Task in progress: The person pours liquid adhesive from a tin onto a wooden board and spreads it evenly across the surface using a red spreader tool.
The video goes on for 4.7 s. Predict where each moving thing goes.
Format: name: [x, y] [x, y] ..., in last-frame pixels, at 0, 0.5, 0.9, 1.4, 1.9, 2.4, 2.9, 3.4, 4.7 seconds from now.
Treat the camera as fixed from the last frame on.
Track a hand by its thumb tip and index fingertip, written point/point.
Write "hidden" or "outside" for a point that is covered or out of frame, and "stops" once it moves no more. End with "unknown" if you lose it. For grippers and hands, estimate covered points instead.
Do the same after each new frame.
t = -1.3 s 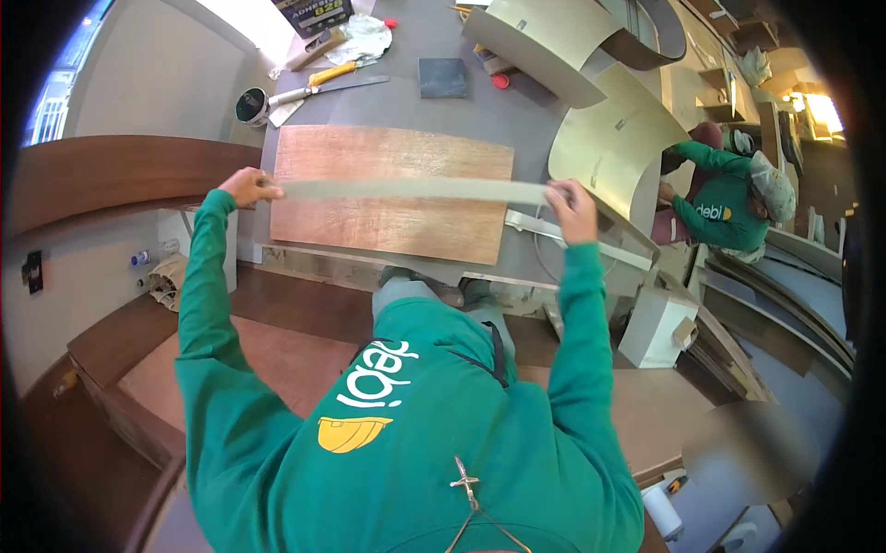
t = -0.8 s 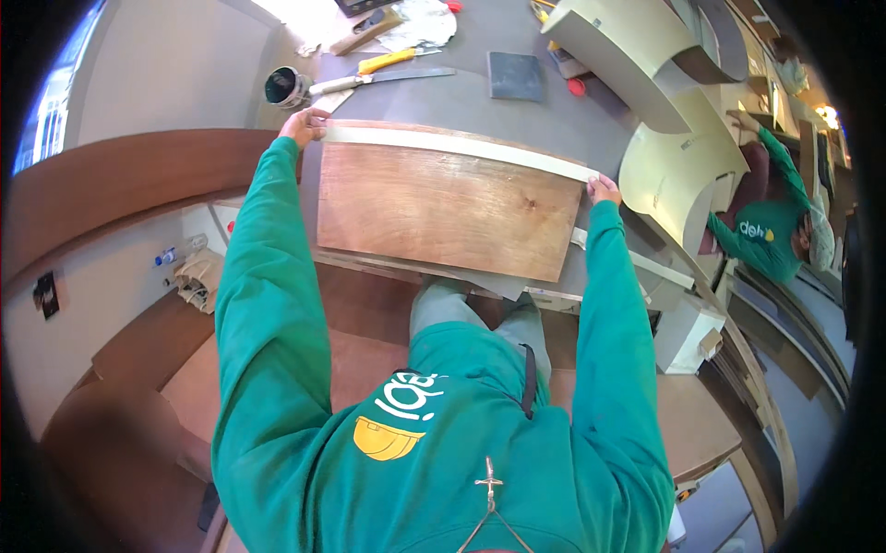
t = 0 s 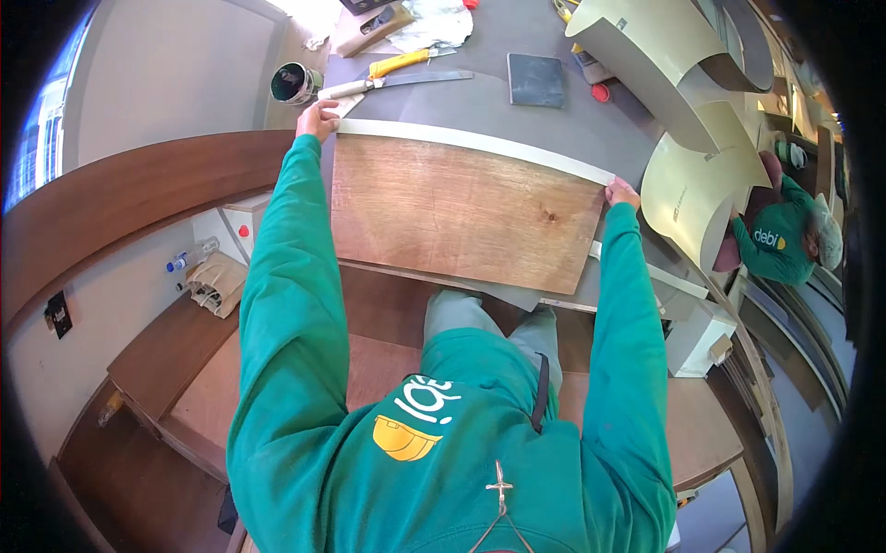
long pale edge-banding strip: [478, 140] [486, 194] [581, 352] [608, 412] [637, 318] [629, 311] [619, 292] [637, 292] [637, 292]
left hand: [337, 123]/[336, 106] [312, 152]/[317, 132] [516, 283]/[521, 253] [638, 367]/[647, 364] [618, 276]/[621, 268] [618, 263]/[615, 255] [565, 275]/[562, 275] [567, 268]/[563, 281] [512, 332]/[508, 343]
right hand: [611, 181]/[614, 177] [620, 225]/[620, 218] [620, 309]/[610, 297] [645, 354]/[646, 338] [674, 306]/[676, 305] [671, 282]/[673, 278] [647, 285]/[656, 288] [647, 317]/[647, 315] [608, 301]/[611, 292]

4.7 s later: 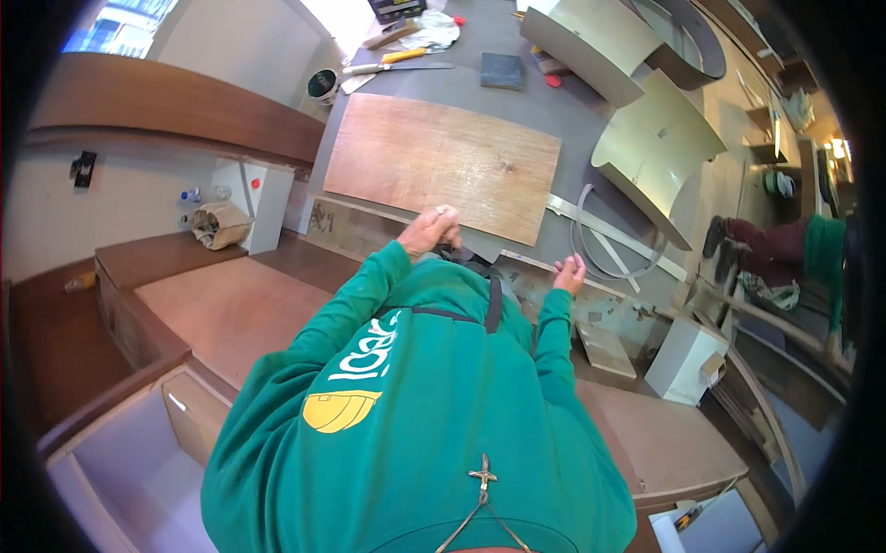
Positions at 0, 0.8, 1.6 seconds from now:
left hand: [455, 214]/[452, 231] [283, 212]/[288, 215] [299, 201]/[306, 208]
right hand: [571, 258]/[576, 254] [514, 280]/[518, 282] [430, 126]/[438, 113]

